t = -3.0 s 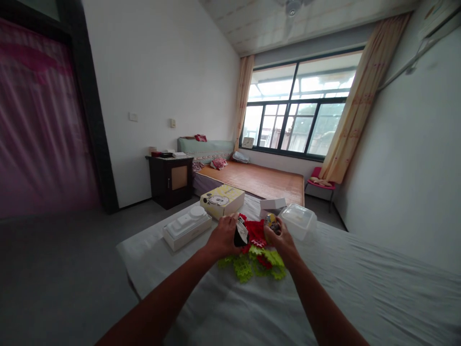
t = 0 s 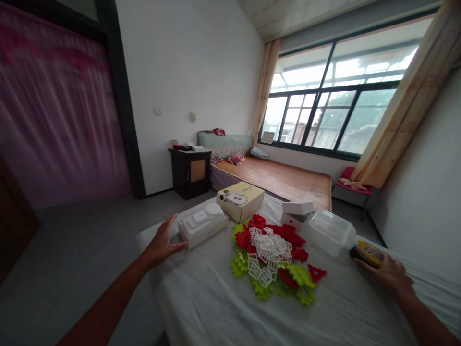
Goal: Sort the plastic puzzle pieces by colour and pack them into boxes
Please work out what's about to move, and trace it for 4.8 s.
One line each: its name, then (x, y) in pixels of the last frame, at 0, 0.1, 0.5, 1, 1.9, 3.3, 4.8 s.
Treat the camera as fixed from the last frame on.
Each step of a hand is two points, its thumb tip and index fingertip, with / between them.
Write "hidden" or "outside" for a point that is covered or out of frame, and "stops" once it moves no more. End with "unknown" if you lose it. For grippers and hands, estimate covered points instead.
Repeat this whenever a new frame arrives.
white rectangular box: (205, 227) (203, 228) (204, 231) (243, 271) (247, 216) (330, 305) (422, 285)
white moulded box insert: (203, 217) (202, 219) (204, 222) (243, 255) (338, 265) (326, 278) (421, 272)
left hand: (186, 240)/(177, 215) (190, 246)/(180, 216) (191, 246)/(182, 217) (219, 290)/(222, 234) (240, 234)/(260, 215) (285, 307)/(282, 233) (233, 242)/(232, 227)

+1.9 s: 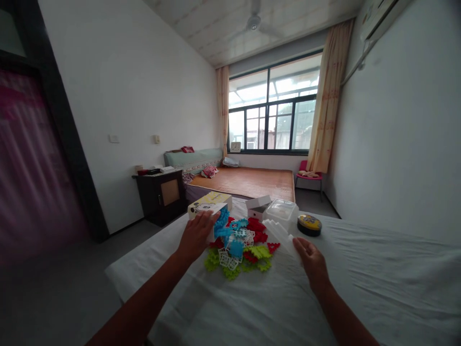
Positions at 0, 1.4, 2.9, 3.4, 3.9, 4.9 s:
white rectangular box: (209, 218) (260, 257) (327, 230) (321, 227) stops
white moulded box insert: (281, 235) (261, 243) (329, 223) (323, 223) stops
yellow cartoon box lid: (210, 201) (210, 201) (210, 201) (210, 201) (209, 204) (211, 216)
yellow cardboard box base: (212, 209) (212, 209) (212, 209) (212, 209) (210, 215) (196, 212)
left hand: (206, 236)/(219, 215) (239, 273)/(235, 222) (203, 245)/(202, 233) (199, 222)/(187, 213) (192, 206)/(191, 207) (194, 219)/(197, 216)
right hand: (295, 240)/(297, 239) (281, 250)/(281, 231) (338, 225)/(342, 228) unknown

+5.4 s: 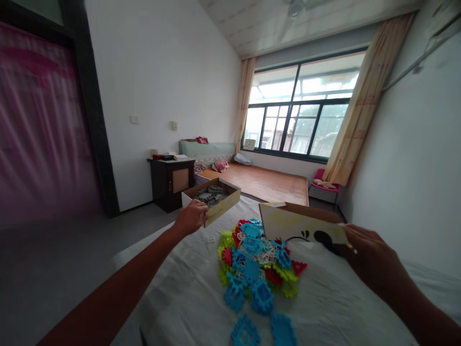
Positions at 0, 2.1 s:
yellow cartoon box lid: (304, 229) outside
yellow cardboard box base: (212, 201) outside
left hand: (210, 217)/(210, 217) outside
right hand: (335, 242)/(329, 235) outside

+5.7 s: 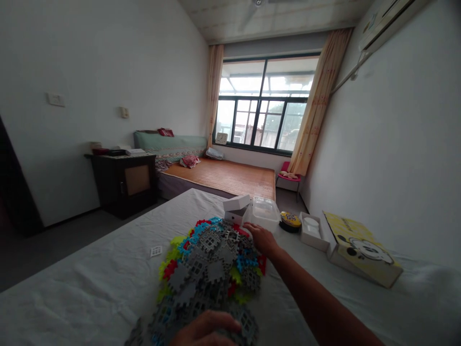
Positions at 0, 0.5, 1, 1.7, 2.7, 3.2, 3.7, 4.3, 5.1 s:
pile of colourful puzzle pieces: (212, 272) (212, 272) (212, 272) (216, 284) (255, 303) (248, 292) (254, 295) (266, 322) (271, 333)
right hand: (254, 235)/(243, 227) (246, 227)/(236, 219) (304, 241)/(301, 231) (243, 245)/(242, 238) (344, 293)/(327, 283) (370, 305)/(352, 296) (359, 303)/(349, 296) (358, 308)/(346, 297) outside

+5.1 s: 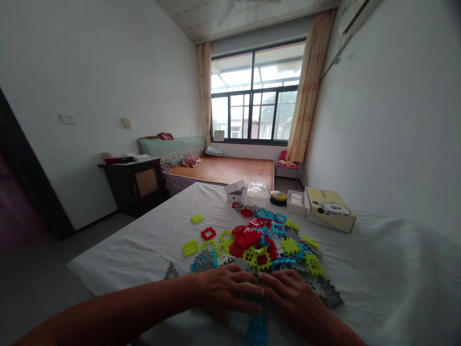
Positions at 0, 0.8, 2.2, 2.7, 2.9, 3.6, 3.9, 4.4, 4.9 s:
pile of colourful puzzle pieces: (256, 258) (263, 255) (271, 250) (264, 249) (256, 250) (261, 260) (258, 258) (251, 242) (252, 247)
left hand: (240, 338)/(264, 321) (185, 255)/(180, 243) (241, 217)/(242, 214) (217, 219)/(217, 216) (230, 209)/(231, 208) (253, 210)/(256, 215) outside (261, 263)/(274, 264) (227, 216)/(229, 217)
right hand: (274, 305)/(256, 292) (316, 250)/(316, 240) unknown

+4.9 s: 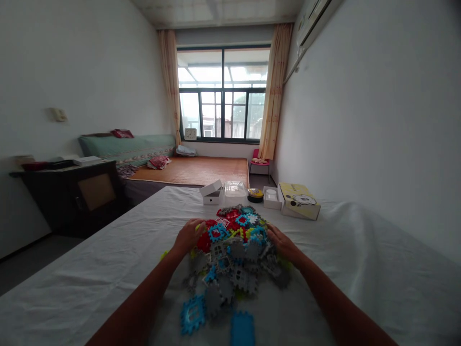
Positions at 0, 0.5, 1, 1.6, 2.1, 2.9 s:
grey puzzle piece: hidden hidden hidden (269, 236) (296, 227) (294, 224)
left hand: (205, 223)/(207, 223) (193, 224)/(195, 225) stops
right hand: (268, 232)/(266, 226) (300, 232)/(293, 226) (304, 221)/(302, 214) (267, 243)/(265, 231) (297, 225)/(297, 223) (273, 238)/(268, 233)

